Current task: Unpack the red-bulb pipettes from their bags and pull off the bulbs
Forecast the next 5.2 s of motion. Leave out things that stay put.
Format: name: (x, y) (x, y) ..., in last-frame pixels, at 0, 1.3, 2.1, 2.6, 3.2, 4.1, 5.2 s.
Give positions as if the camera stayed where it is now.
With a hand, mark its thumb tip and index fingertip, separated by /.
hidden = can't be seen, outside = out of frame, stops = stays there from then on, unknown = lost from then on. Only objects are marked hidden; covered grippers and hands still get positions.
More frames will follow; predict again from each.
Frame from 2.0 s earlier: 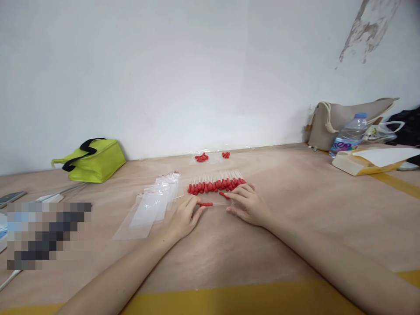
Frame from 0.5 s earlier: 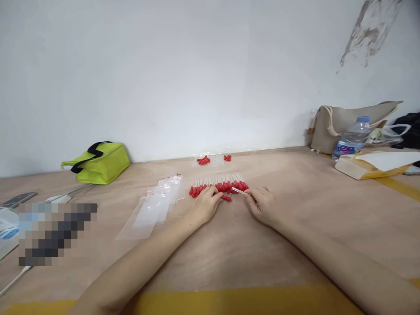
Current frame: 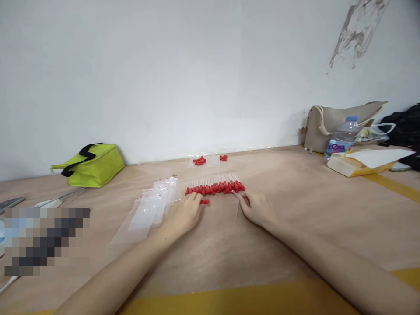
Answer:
clear pipette tube: (237, 195) (226, 200) hidden hidden hidden hidden hidden
red rubber bulb: (205, 202) (175, 207) stops
red rubber bulb: hidden (193, 207) (188, 207) (182, 196) stops
red rubber bulb: hidden hidden hidden hidden (208, 200) (226, 197) (218, 214)
clear pipette tube: hidden hidden hidden hidden (220, 203) (236, 199) (224, 214)
left hand: (200, 203)/(202, 204) (221, 221)/(219, 211) (188, 217)/(189, 214) (188, 195)/(185, 195) (193, 195)/(193, 195) (198, 197)/(197, 198) (218, 217)/(217, 218)
right hand: (241, 198)/(242, 202) (232, 205)/(226, 202) (222, 215)/(220, 204) (222, 219)/(220, 207) (224, 205)/(222, 192) (235, 200)/(231, 198) (227, 216)/(222, 215)

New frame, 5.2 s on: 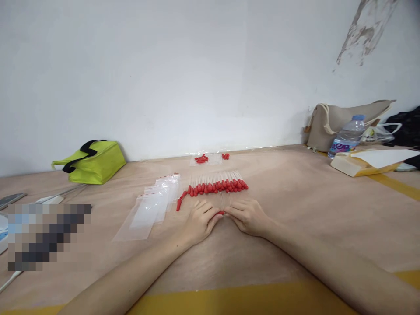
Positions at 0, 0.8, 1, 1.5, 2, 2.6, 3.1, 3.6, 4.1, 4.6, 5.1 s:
red rubber bulb: (220, 213) (171, 187) (168, 194) (176, 197) stops
clear pipette tube: (226, 213) (228, 195) (229, 196) (225, 203) (227, 204) (227, 204) hidden hidden hidden hidden hidden
red rubber bulb: hidden hidden hidden hidden hidden hidden hidden (212, 204) (215, 214) (215, 219) (171, 187)
clear pipette tube: hidden hidden hidden hidden hidden hidden hidden (225, 203) (223, 215) (224, 219) (233, 195)
left hand: (220, 216)/(219, 216) (172, 190)/(175, 187) (176, 193)/(175, 192) (216, 215)/(217, 212) (218, 215)/(220, 215) (217, 214)/(217, 212) (209, 189)/(210, 188) (206, 209)/(209, 205) (216, 216)/(217, 218) (214, 219)/(215, 225) (170, 189)/(174, 186)
right hand: (230, 214)/(225, 213) (236, 197)/(227, 196) (234, 198)/(228, 202) (221, 219)/(220, 207) (232, 205)/(233, 209) (234, 204)/(231, 206) (235, 202)/(232, 206) (230, 208)/(224, 195) (227, 216)/(225, 216) (229, 218)/(229, 220) (241, 199)/(235, 197)

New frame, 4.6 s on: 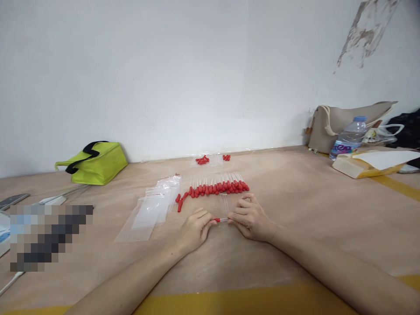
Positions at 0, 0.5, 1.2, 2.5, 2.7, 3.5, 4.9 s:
red rubber bulb: (216, 220) (173, 189) (177, 200) hidden hidden hidden hidden
clear pipette tube: (225, 220) (234, 196) (230, 206) hidden hidden hidden hidden
red rubber bulb: hidden hidden (246, 187) (245, 184) (232, 202) (229, 219) (250, 195)
clear pipette tube: hidden hidden hidden (232, 179) (218, 197) (219, 220) (217, 205)
left hand: (216, 221)/(216, 227) (171, 190)/(175, 187) (216, 224)/(218, 218) (219, 225)/(217, 216) (210, 211)/(208, 198) (212, 221)/(215, 224) (215, 203)/(220, 204)
right hand: (231, 220)/(230, 222) (242, 201)/(236, 199) (232, 209)/(230, 205) (247, 186)/(242, 181) (239, 205)/(233, 202) (230, 223)/(229, 221) (253, 192)/(256, 190)

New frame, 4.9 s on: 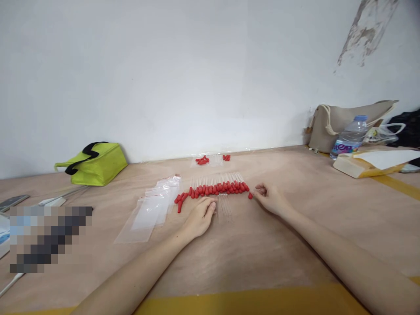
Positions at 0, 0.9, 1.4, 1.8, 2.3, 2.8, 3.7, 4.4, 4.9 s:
red rubber bulb: (246, 187) (242, 184) (235, 203) (227, 218) (226, 227) (255, 186) (253, 196) stops
clear pipette tube: hidden (236, 178) (222, 200) (216, 218) (218, 228) (205, 202) (216, 206) hidden hidden
left hand: (215, 204)/(220, 204) (215, 210)/(221, 209) (212, 212)/(218, 201) (214, 221)/(216, 220) (208, 225)/(211, 225) (199, 211)/(208, 205) (219, 209)/(218, 201) (213, 209)/(215, 195) (208, 204)/(207, 194)
right hand: (253, 192)/(256, 190) (237, 181)/(238, 187) (242, 204)/(236, 203) (229, 224)/(227, 218) (235, 226)/(233, 228) (256, 187)/(256, 182) (247, 198)/(249, 196) (245, 183)/(249, 191) (245, 182)/(246, 185)

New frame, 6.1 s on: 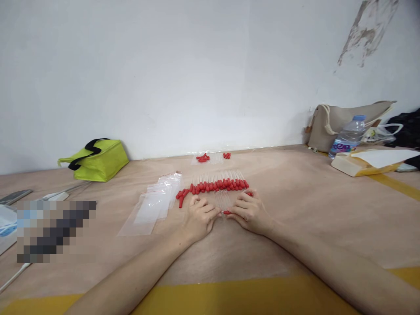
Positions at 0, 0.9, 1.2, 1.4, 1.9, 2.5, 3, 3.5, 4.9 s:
red rubber bulb: (228, 213) (231, 215) (254, 182) (256, 182) (258, 188) (255, 191) hidden hidden hidden
clear pipette tube: (220, 213) (222, 216) (210, 197) (208, 195) (215, 202) (216, 204) hidden hidden hidden
red rubber bulb: hidden hidden hidden hidden hidden hidden (246, 183) (245, 181) (227, 215)
clear pipette tube: hidden hidden hidden hidden hidden hidden (239, 176) (239, 174) (220, 216)
left hand: (219, 213)/(222, 213) (216, 215)/(219, 215) (204, 204)/(211, 195) (201, 203)/(210, 196) (218, 210)/(218, 204) (209, 213)/(217, 195) (204, 213)/(214, 199) (205, 212)/(212, 205) (216, 213)/(214, 218)
right hand: (230, 213)/(232, 214) (237, 213)/(235, 216) (255, 185)/(249, 180) (257, 184)/(255, 179) (259, 190)/(255, 188) (259, 188)/(255, 187) (244, 184)/(245, 186) (246, 180)/(246, 186) (232, 216)/(233, 218)

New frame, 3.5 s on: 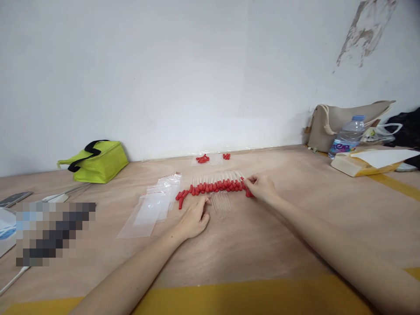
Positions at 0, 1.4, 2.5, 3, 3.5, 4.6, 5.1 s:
red rubber bulb: (245, 182) (227, 216) (246, 195) (244, 195) (244, 195) hidden hidden
clear pipette tube: (239, 175) (219, 217) (211, 203) hidden hidden hidden hidden
red rubber bulb: hidden (249, 185) hidden (251, 183) (252, 179) (229, 217) (251, 184)
clear pipette tube: hidden (243, 176) (243, 176) (244, 176) (244, 171) (220, 218) (203, 195)
left hand: (205, 213)/(211, 206) (215, 214)/(214, 219) (213, 208)/(212, 203) (214, 207)/(210, 203) (214, 208)/(211, 204) (213, 217)/(215, 219) (197, 202)/(203, 197)
right hand: (246, 180)/(245, 187) (232, 217)/(232, 219) (244, 194)/(245, 195) (251, 181)/(252, 183) (249, 178)/(252, 181) (234, 216)/(236, 217) (253, 188)/(249, 182)

